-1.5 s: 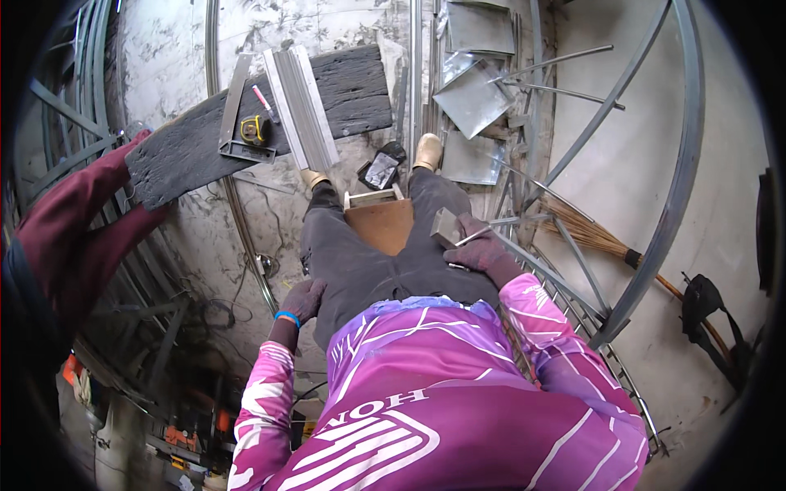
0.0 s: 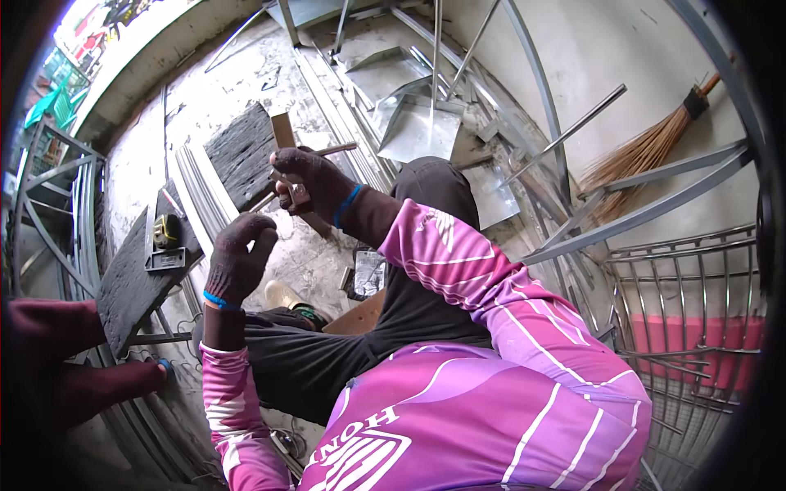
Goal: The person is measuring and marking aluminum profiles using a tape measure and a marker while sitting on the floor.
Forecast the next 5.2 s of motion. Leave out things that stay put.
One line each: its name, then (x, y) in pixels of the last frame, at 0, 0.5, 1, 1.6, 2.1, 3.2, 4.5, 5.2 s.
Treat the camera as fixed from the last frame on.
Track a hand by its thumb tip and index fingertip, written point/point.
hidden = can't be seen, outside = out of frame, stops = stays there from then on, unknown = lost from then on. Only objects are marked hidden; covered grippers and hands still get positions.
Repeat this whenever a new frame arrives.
steel marking gauge block with bolts and rod: (295, 176) (268, 93) (266, 114) (283, 111) (265, 124) (290, 110) (291, 100) (318, 134)
flat metal strip: (219, 190) (219, 190) (219, 190) (219, 190) (219, 190) (219, 190) (227, 184) (292, 146)
left hand: (272, 230)/(271, 226) (223, 200)/(206, 175) (207, 197)/(199, 186) (194, 176)/(195, 177) (222, 208)/(213, 189) (201, 183)/(195, 179) (264, 223)/(259, 218) (317, 222)/(301, 195)
right hand: (276, 156)/(275, 160) (255, 85)/(255, 97) (254, 101)/(254, 118) (269, 103)/(271, 122) (249, 124)/(255, 140) (278, 106)/(276, 112) (284, 92)/(282, 101) (339, 106)/(303, 120)

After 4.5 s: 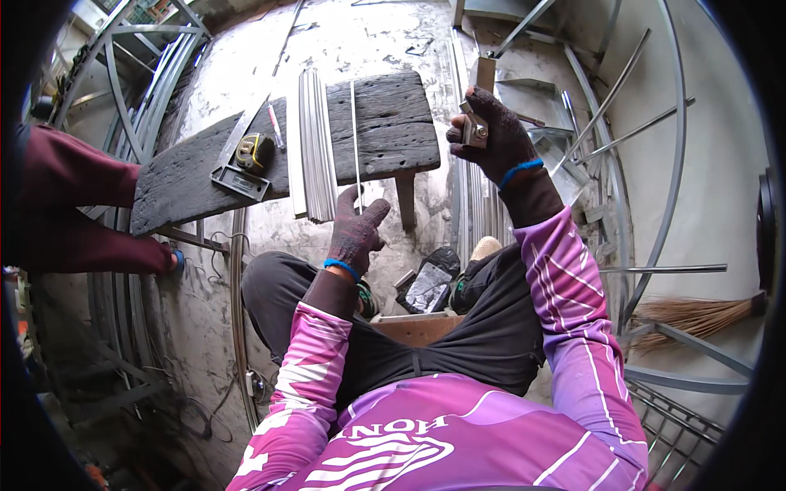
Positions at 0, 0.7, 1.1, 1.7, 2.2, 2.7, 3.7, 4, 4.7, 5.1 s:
steel marking gauge block with bolts and rod: (479, 104) (491, 158) (483, 161) (493, 162) (501, 163) (501, 160) (454, 239) (441, 243) (454, 239) (436, 236)
flat metal strip: (356, 141) (456, 152) (472, 154) (465, 158) (464, 150) (465, 160) (427, 252) (420, 280) (416, 251) (415, 246)
left hand: (379, 205)/(371, 193) (446, 244)/(440, 206) (452, 259)/(440, 201) (449, 263)/(437, 204) (451, 263)/(445, 206) (444, 256)/(443, 212) (439, 316)/(440, 318) (441, 316)/(444, 326) (430, 308)/(436, 314) (428, 303)/(434, 315)
right hand: (478, 93)/(467, 98) (528, 146)/(482, 134) (524, 144)/(446, 152) (519, 147)/(458, 151) (493, 159)/(465, 159) (482, 172)/(484, 149) (447, 246)/(442, 228) (442, 241)/(439, 227) (444, 252)/(441, 239) (429, 257)/(430, 229)

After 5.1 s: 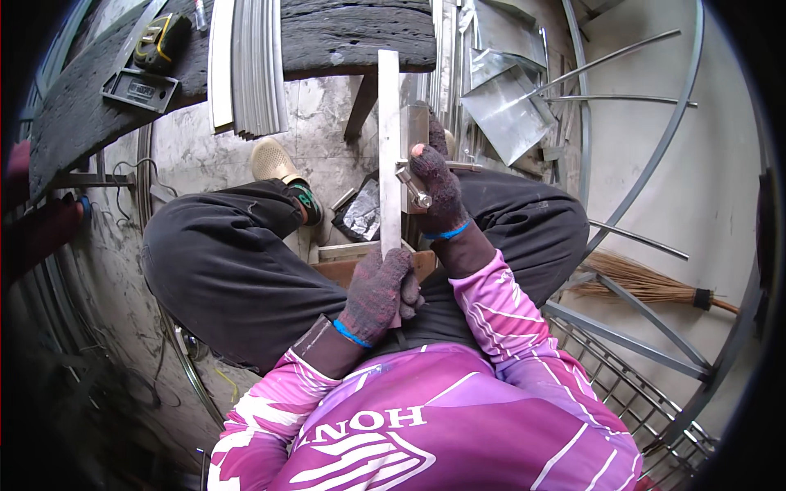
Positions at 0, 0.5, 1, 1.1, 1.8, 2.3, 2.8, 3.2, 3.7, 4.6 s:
steel marking gauge block with bolts and rod: (415, 160) (422, 134) (421, 116) (414, 172) (408, 135) (409, 140) (408, 109) (471, 174) (529, 161) (500, 186)
flat metal strip: (389, 172) (398, 169) (396, 169) (389, 169) (382, 170) (384, 177) (382, 178) (437, 193) (479, 203) (465, 182)
left hand: (403, 249)/(408, 262) (409, 250)/(412, 270) (421, 256)/(412, 276) (418, 255)/(410, 271) (416, 262)/(408, 265) (416, 265)/(404, 278) (405, 257)/(398, 273) (432, 294)/(420, 263) (441, 322)/(442, 290) (446, 282)/(448, 255)
right hand: (400, 185)/(412, 150) (401, 158)/(417, 120) (401, 153)/(405, 120) (404, 185)/(408, 158) (392, 152)/(403, 125) (401, 152)/(402, 130) (409, 104)/(405, 109) (458, 185)/(461, 159) (547, 164)/(486, 147) (456, 218)/(493, 184)

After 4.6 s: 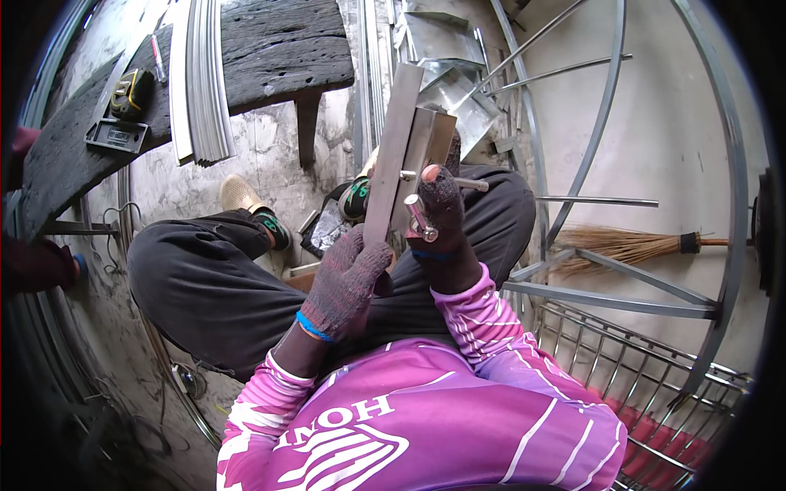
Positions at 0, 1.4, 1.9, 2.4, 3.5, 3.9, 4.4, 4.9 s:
steel marking gauge block with bolts and rod: (424, 169) (411, 97) (411, 100) (439, 136) (419, 91) (410, 134) (410, 175) (455, 64)
flat metal strip: (387, 172) (375, 197) (382, 199) (392, 188) (377, 197) (374, 199) (379, 192) (381, 194)
left hand: (388, 264)/(387, 241) (386, 247)/(385, 255) (388, 249)/(387, 257) (391, 237)/(394, 227) (391, 241)/(380, 233) stops
right hand: (391, 208)/(414, 168) (388, 138)/(399, 98) (389, 130)/(389, 108) (426, 165)/(427, 133) (401, 126)/(410, 96) (386, 162)/(398, 127) (396, 196)/(408, 158) (472, 71)/(451, 59)

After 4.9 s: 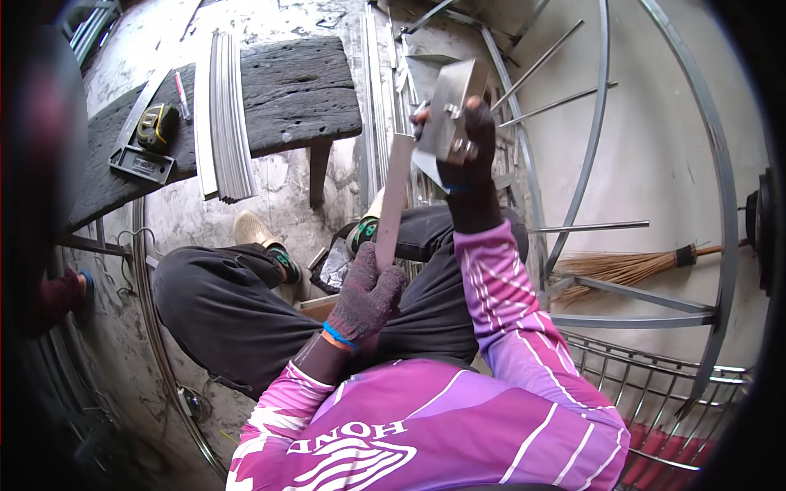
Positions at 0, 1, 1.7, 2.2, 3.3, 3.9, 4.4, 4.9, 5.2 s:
steel marking gauge block with bolts and rod: (451, 113) (438, 185) (408, 210) (372, 187) (353, 185) (350, 178) (355, 197) (363, 218) (357, 239)
flat metal strip: (388, 231) (371, 238) (340, 227) (344, 203) (338, 203) (336, 201) (338, 202) (342, 198) (334, 188)
left hand: (401, 270)/(391, 268) (381, 257)/(383, 259) (344, 234)/(352, 226) (343, 217)/(346, 206) (345, 249)/(344, 238) (346, 250)/(342, 231) (338, 241)/(336, 215) (342, 230)/(339, 206) (334, 229)/(334, 203)
right hand: (465, 120)/(447, 108) (475, 170)/(417, 184) (430, 200)/(391, 208) (376, 201)/(369, 182) (349, 195)/(345, 171) (346, 189)/(347, 162) (353, 193)/(344, 179) (354, 230)/(357, 211) (353, 239)/(351, 220)

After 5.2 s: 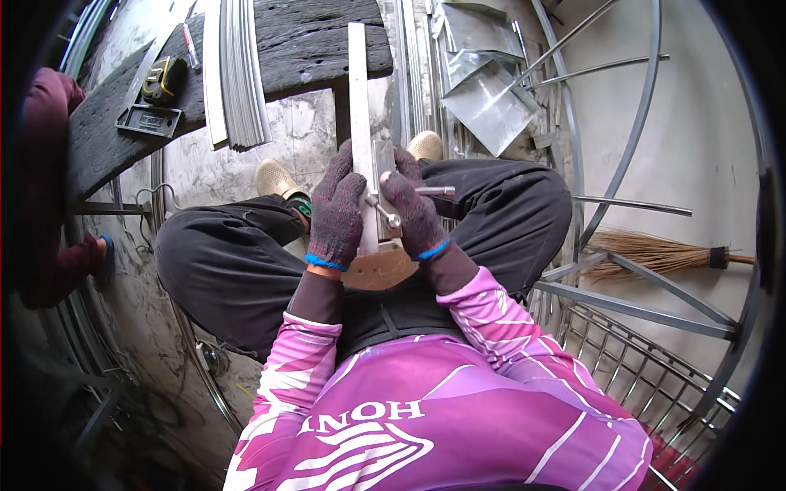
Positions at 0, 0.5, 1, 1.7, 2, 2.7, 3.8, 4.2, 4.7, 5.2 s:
steel marking gauge block with bolts and rod: (386, 190) (388, 209) (383, 230) (383, 231) (382, 232) (378, 212) (491, 132) (491, 131) stops
flat metal strip: (361, 133) (360, 126) (359, 126) (362, 128) (360, 122) (356, 115) (284, 24) (268, 41) (275, 38) (275, 38)
left hand: (360, 179)/(361, 149) (355, 167)/(352, 142) (356, 166)/(357, 145) (355, 165)/(354, 143) (354, 163)/(354, 143) (348, 169)/(350, 149) (324, 75)/(298, 49) (307, 107)/(286, 80) (229, 112)/(199, 105) (223, 113)/(200, 101)
right hand: (381, 190)/(379, 169) (389, 203)/(380, 170) (376, 224)/(386, 185) (381, 229)/(391, 181) (379, 230)/(391, 181) (375, 209)/(380, 168) (515, 124)/(468, 131) (520, 124)/(469, 131) (518, 124)/(468, 131) (513, 128)/(469, 130)

